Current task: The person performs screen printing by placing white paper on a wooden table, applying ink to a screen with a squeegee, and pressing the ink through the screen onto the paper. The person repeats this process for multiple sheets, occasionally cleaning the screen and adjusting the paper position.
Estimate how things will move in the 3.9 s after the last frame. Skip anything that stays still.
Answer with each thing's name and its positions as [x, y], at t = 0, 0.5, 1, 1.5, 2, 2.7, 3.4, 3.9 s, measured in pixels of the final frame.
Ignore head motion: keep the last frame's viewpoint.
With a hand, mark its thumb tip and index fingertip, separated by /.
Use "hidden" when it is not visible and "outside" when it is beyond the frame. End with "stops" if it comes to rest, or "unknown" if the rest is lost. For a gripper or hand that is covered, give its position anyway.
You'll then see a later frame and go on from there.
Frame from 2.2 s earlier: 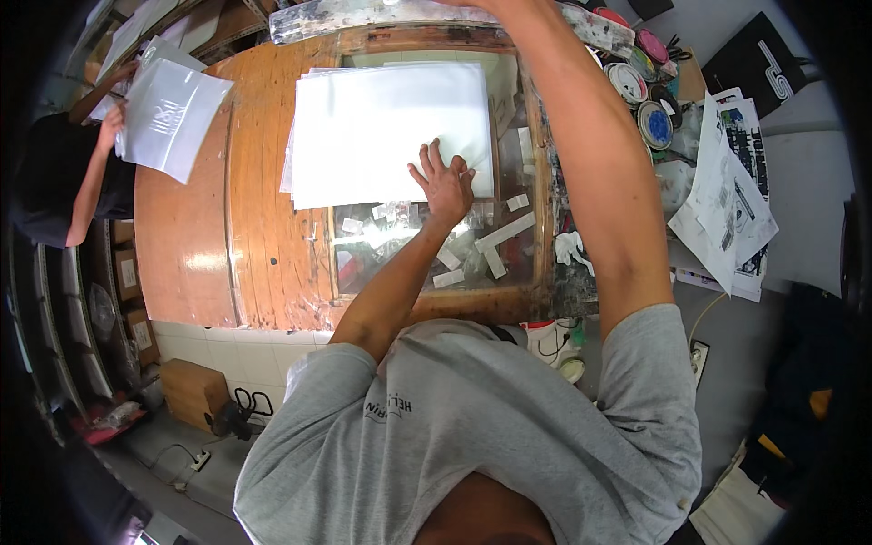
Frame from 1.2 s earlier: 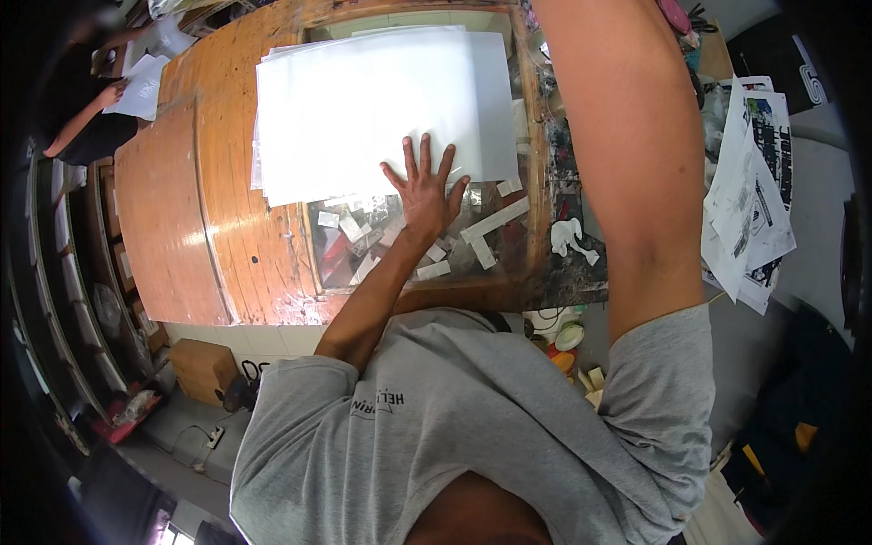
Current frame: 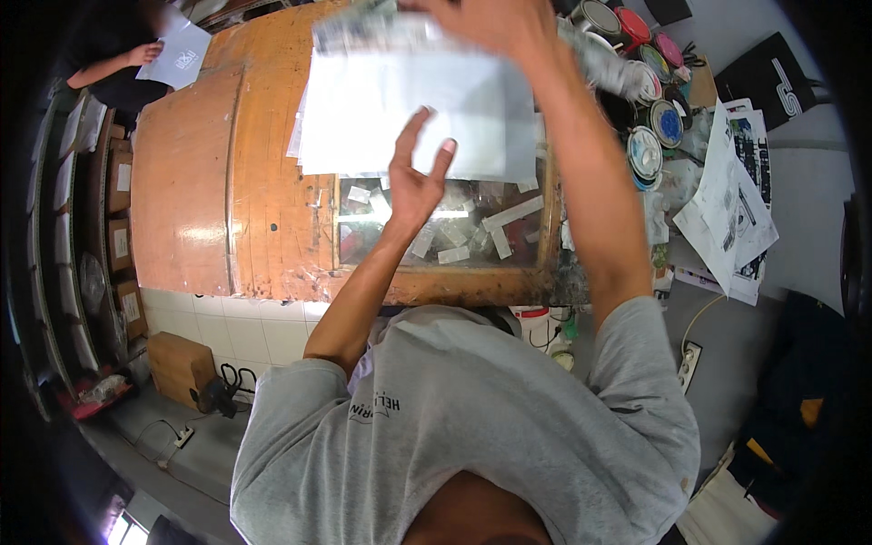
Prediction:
green printing screen frame: [450, 30] [468, 91] [473, 87] [466, 60] outside outside outside hidden
dark squeegee: hidden [446, 160] [455, 63] [456, 108] outside hidden hidden hidden
translucent white sheet: [436, 116] hidden hidden hidden [439, 96] [216, 96] stops
translucent white sheet: hidden hidden hidden hidden hidden [414, 97] [452, 90] [475, 93]
left hand: [457, 147]/[435, 113] [411, 180]/[417, 178] [413, 185]/[420, 185] [410, 149]/[414, 147] [380, 109]/[372, 104] [494, 155]/[483, 150] [514, 168]/[513, 149] [496, 181]/[492, 155]
right hand: outside/[467, 7] [456, 178]/[436, 155] [469, 76]/[453, 66] [461, 127]/[466, 111] outside outside outside outside

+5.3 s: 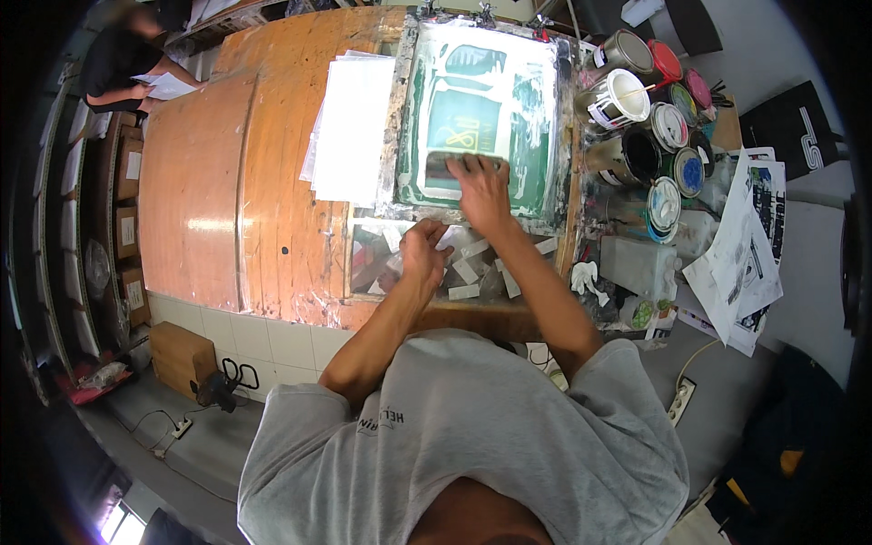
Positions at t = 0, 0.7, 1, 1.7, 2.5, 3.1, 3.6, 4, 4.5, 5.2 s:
green printing screen frame: [481, 123] [478, 117] [481, 111] [483, 2] [514, 35] [458, 11] [470, 55] [477, 84] [483, 115] [480, 119]
dark squeegee: [461, 165] [467, 145] [467, 171] hidden hidden hidden hidden hidden [469, 147] [460, 130]
translucent white sheet: hidden hidden hidden [453, 123] [213, 50] [213, 50] [213, 50] hidden hidden hidden
translucent white sheet: hidden hidden hidden hidden [429, 131] [453, 141] [462, 143] [456, 142] [469, 211] [469, 211]
left hand: [429, 223]/[431, 224] [434, 227]/[427, 224] [435, 210]/[430, 195] [353, 123]/[349, 123] [501, 178]/[496, 176] [532, 209]/[529, 189] [508, 218]/[503, 189] [507, 217]/[505, 192] [445, 201]/[442, 178] [431, 224]/[435, 224]
right hand: [465, 180]/[451, 161] [483, 163]/[461, 140] [483, 190]/[479, 168] outside outside outside unknown

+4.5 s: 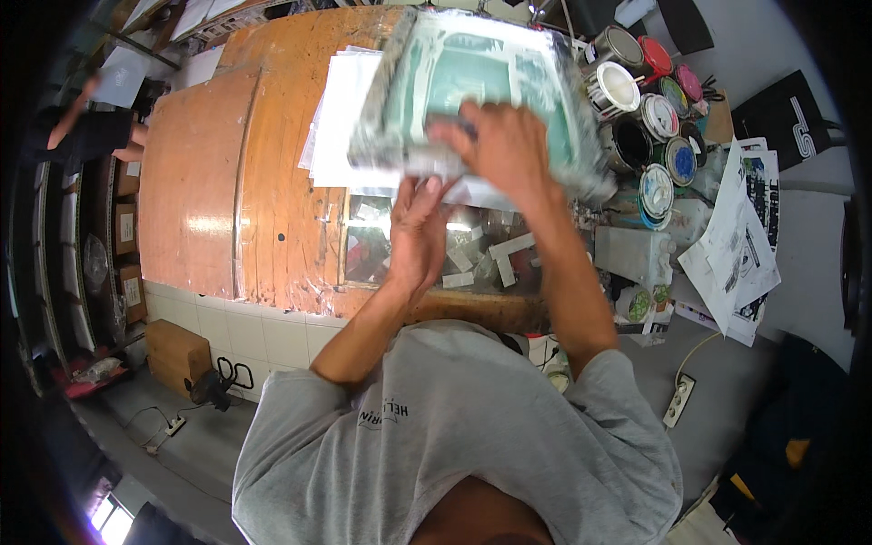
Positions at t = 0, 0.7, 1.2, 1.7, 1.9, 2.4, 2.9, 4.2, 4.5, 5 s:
green printing screen frame: [477, 98] [476, 111] [474, 106] [447, 38] [448, 3] [502, 6] [495, 13] [556, 33] [482, 91] [476, 111]
dark squeegee: [463, 129] [457, 122] [462, 169] [480, 16] outside hidden hidden hidden [465, 115] [456, 184]
translucent white sheet: [463, 191] [463, 191] [463, 191] [463, 191] [450, 131] [278, 118] [278, 118] [278, 118] [278, 118] hidden
translucent white sheet: hidden hidden hidden hidden hidden [434, 121] [429, 121] [456, 131] [457, 186] hidden
left hand: [439, 180]/[437, 160] [426, 213]/[431, 213] [429, 209]/[433, 209] [379, 110]/[374, 107] [383, 132]/[374, 128] [408, 112]/[397, 105] [491, 148]/[483, 151] [501, 213]/[502, 191] [447, 178]/[439, 160] [427, 209]/[430, 209]
right hand: [444, 133]/[470, 119] [464, 137]/[450, 121] [473, 185]/[459, 160] [467, 18]/[499, 15] outside outside outside outside [444, 112]/[474, 102] [464, 198]/[448, 178]

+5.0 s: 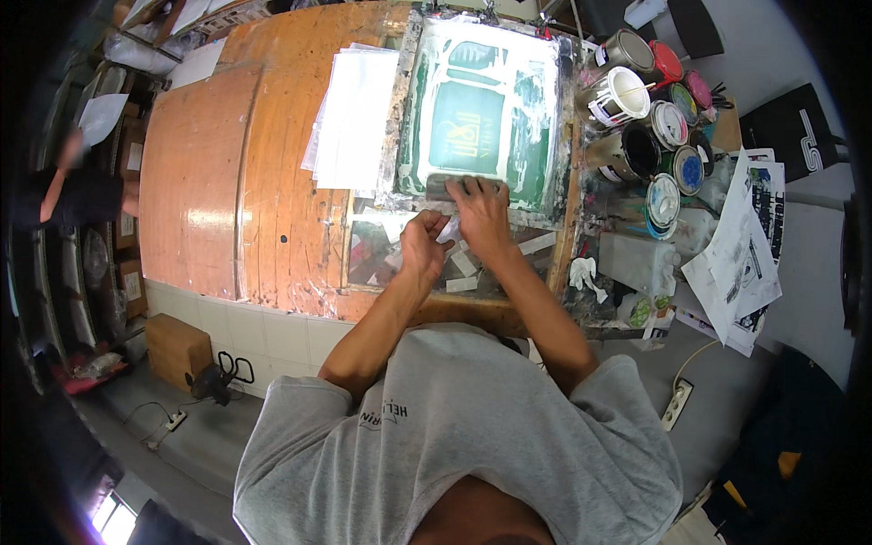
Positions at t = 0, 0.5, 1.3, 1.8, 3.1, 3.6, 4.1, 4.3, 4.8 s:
green printing screen frame: [481, 114] [484, 115] [450, 30] [505, 12] hidden [561, 34] [482, 109] [480, 118] [479, 115]
dark squeegee: [461, 188] [467, 90] [495, 11] hidden hidden hidden [500, 125] [516, 63] [464, 173]
translucent white sheet: hidden hidden [446, 136] [313, 119] [117, 113] [117, 113] [117, 113] [117, 113] hidden
translucent white sheet: hidden hidden hidden [445, 117] [486, 130] [476, 137] hidden hidden hidden
left hand: [430, 213]/[434, 213] [432, 219]/[434, 220] [374, 128]/[366, 129] [276, 115]/[270, 112] [504, 210]/[501, 179] [508, 211]/[507, 186] [425, 207]/[433, 207] [429, 209]/[435, 214] [434, 219]/[435, 217]
right hand: [468, 202]/[452, 182] [483, 106]/[465, 91] [469, 10]/[519, 18] outside unknown

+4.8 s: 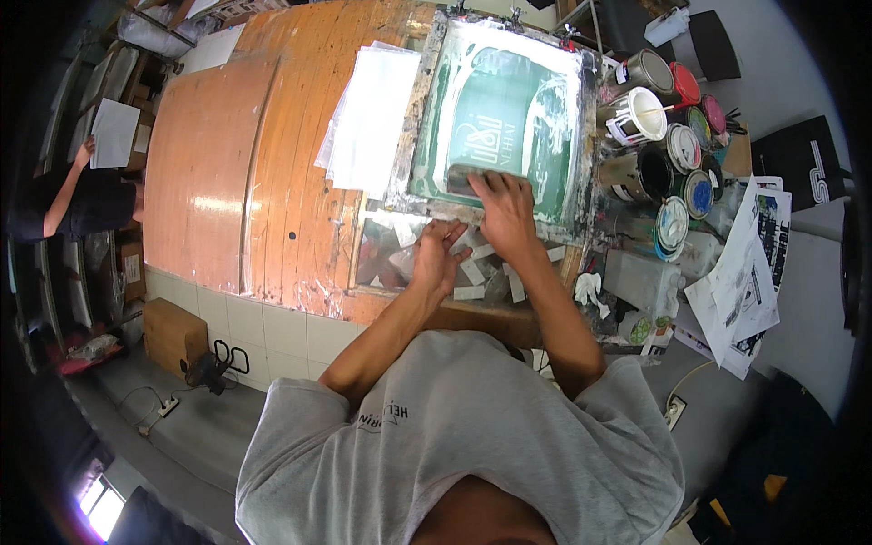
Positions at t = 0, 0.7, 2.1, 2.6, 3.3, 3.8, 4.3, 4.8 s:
green printing screen frame: [500, 125] [505, 125] [549, 17] [548, 33] hidden hidden [512, 107] [505, 123]
dark squeegee: [481, 183] [484, 122] hidden hidden hidden hidden [502, 112] [476, 200]
translucent white sheet: hidden hidden [387, 114] [182, 113] [182, 113] [182, 113] hidden hidden
translucent white sheet: hidden hidden [502, 131] [458, 138] [501, 141] [484, 147] [479, 182] [479, 182]
left hand: [447, 226]/[448, 224] [445, 223]/[447, 223] [295, 114]/[285, 113] [516, 184]/[508, 181] [522, 212]/[522, 186] [515, 224]/[515, 197] [481, 201]/[468, 167] [442, 217]/[446, 215]
right hand: [491, 198]/[474, 176] [492, 137]/[478, 120] outside outside outside outside [481, 110]/[515, 110] [485, 217]/[468, 189]

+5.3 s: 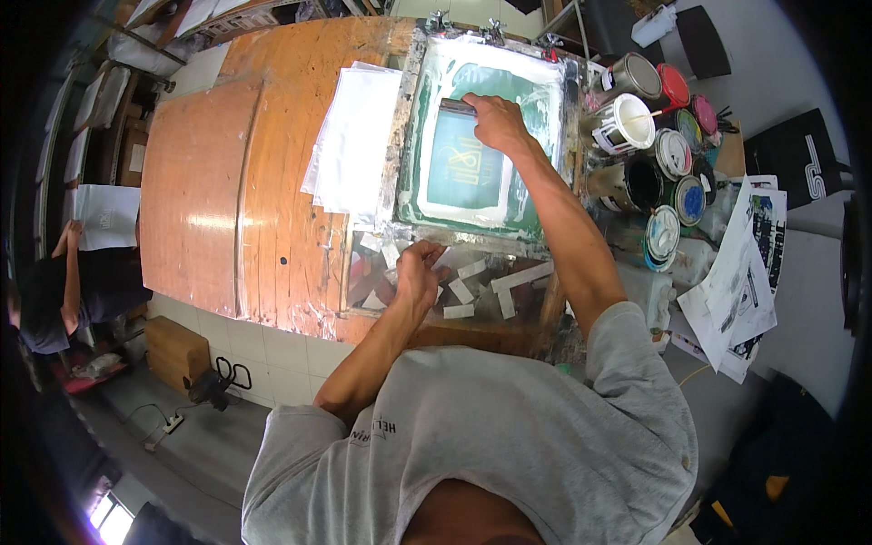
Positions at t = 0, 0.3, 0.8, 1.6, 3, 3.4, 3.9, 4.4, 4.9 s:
green printing screen frame: [486, 139] [485, 137] [481, 102] [530, 53] hidden hidden [487, 142] stops
dark squeegee: [470, 109] [468, 162] [490, 108] hidden hidden hidden [474, 166] [461, 201] [468, 149]
translucent white sheet: hidden hidden hidden [441, 153] [463, 163] [459, 165] [469, 237] hidden hidden
left hand: [429, 246]/[430, 245] [430, 246]/[428, 246] [418, 163]/[432, 154] [438, 156]/[431, 151] [502, 238]/[502, 206] [505, 239]/[502, 208] [447, 226]/[439, 201] [429, 242]/[431, 244] [431, 247]/[431, 248]
right hand: [484, 122]/[463, 105] [480, 179]/[464, 158] [467, 115]/[513, 110] outside/[558, 4] unknown

